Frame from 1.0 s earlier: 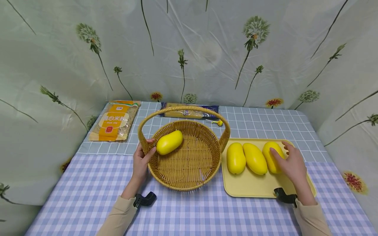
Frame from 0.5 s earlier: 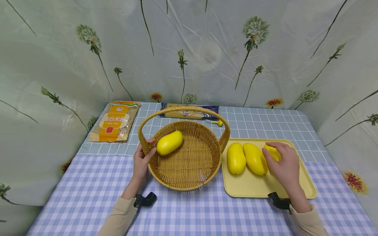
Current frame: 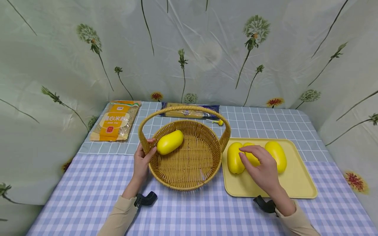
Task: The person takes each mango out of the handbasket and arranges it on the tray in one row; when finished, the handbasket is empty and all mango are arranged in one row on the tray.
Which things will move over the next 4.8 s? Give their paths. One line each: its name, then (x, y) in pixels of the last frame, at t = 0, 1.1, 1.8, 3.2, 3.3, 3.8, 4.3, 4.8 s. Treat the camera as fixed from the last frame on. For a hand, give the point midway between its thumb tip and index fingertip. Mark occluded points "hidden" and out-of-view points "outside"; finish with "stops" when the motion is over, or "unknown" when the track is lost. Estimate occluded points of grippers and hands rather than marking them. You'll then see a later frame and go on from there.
yellow mango: (170, 142) (170, 142) (170, 142) (170, 145) (170, 145) (174, 148) (178, 150) (181, 154)
right hand: (240, 154) (187, 152) (175, 144) (163, 142) (162, 144) (165, 145) (168, 146) (171, 151)

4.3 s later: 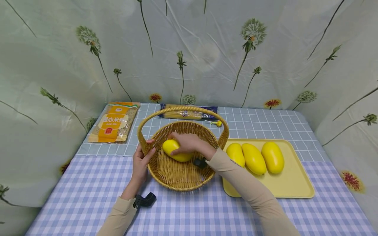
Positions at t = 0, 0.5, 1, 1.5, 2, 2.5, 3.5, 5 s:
yellow mango: (177, 151) (180, 155) (186, 158) (186, 159) (196, 156) (233, 154) (295, 147) (292, 156)
right hand: (167, 147) (170, 152) (175, 156) (176, 156) (192, 156) (235, 152) (298, 141) (299, 150)

